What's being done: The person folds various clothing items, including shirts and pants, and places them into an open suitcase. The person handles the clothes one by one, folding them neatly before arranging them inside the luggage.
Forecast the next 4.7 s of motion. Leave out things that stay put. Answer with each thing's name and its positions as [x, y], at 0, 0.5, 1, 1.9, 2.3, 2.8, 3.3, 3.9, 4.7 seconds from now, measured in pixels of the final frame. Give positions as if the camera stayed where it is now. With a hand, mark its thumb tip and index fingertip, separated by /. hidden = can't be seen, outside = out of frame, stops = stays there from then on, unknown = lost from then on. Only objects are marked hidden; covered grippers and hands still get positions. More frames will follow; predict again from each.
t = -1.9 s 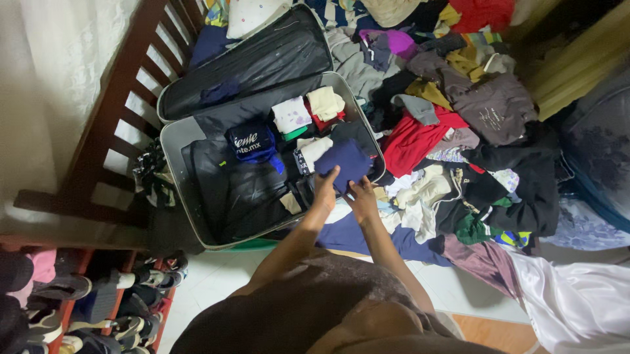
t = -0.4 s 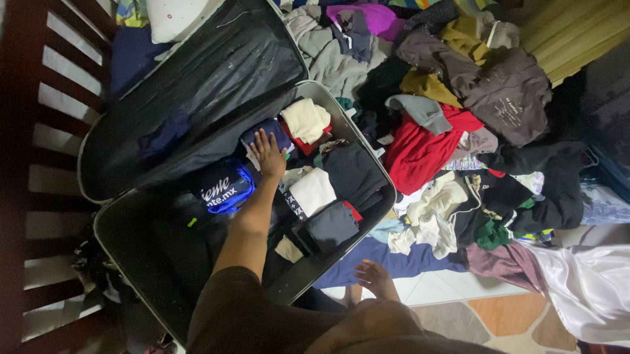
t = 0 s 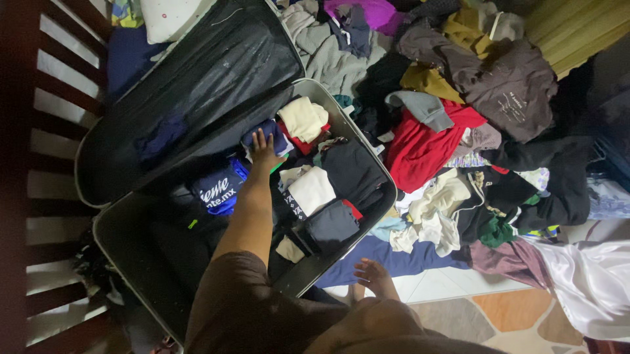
gray-brown shirt with lettering: [500, 87] [500, 87] [500, 87] [500, 87] [500, 87] [500, 87] [502, 85] [496, 82] [510, 154]
left hand: [290, 157]/[272, 128] [280, 160]/[258, 126] [323, 201]/[325, 198] [380, 227]/[383, 229] [411, 209]/[411, 208] [394, 204]/[394, 204] [381, 201]/[382, 200] [369, 210]/[370, 209] [430, 191]/[427, 175]
right hand: [370, 256]/[359, 254] [369, 260]/[359, 256] [384, 262]/[367, 256] [444, 234]/[436, 227] [491, 215]/[485, 209] [535, 167]/[535, 162] [525, 134]/[538, 129] [532, 114]/[532, 116] outside

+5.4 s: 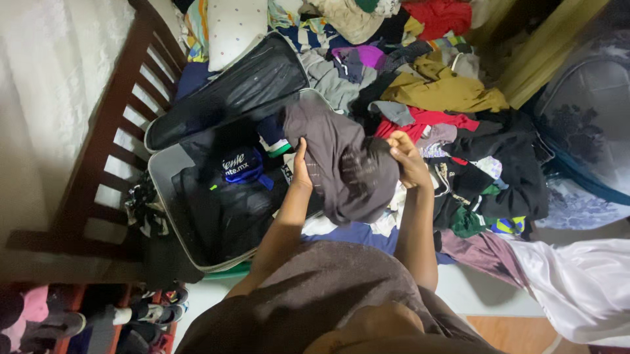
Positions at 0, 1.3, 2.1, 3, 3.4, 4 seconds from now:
gray-brown shirt with lettering: [345, 162] [399, 177] [390, 182] [358, 158] [361, 158] [357, 168]
left hand: [302, 139]/[322, 135] [369, 225]/[378, 205] [370, 181]/[345, 137] [339, 163]/[331, 148] [334, 157]/[323, 152] [336, 158]/[336, 153]
right hand: [393, 151]/[395, 142] [385, 152]/[372, 134] [371, 138]/[359, 122] [373, 155]/[376, 145] [373, 156]/[376, 144] [382, 166]/[377, 155]

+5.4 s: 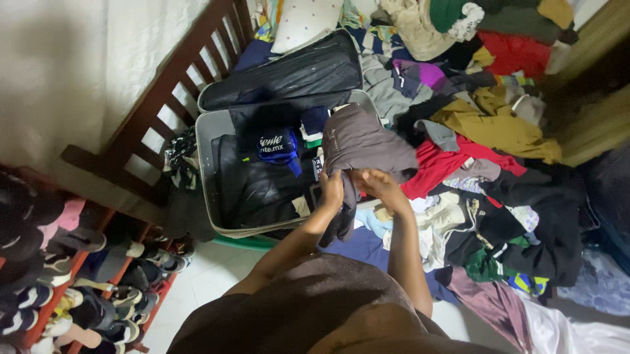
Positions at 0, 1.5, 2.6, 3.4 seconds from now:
gray-brown shirt with lettering: [360, 152] [345, 159] [388, 148] [356, 146]
left hand: [338, 169]/[335, 157] [376, 176]/[372, 141] [373, 185]/[341, 156] [323, 159]/[330, 150]
right hand: [368, 175]/[360, 173] [370, 165]/[377, 150] [425, 169]/[410, 152] [384, 170]/[373, 162]

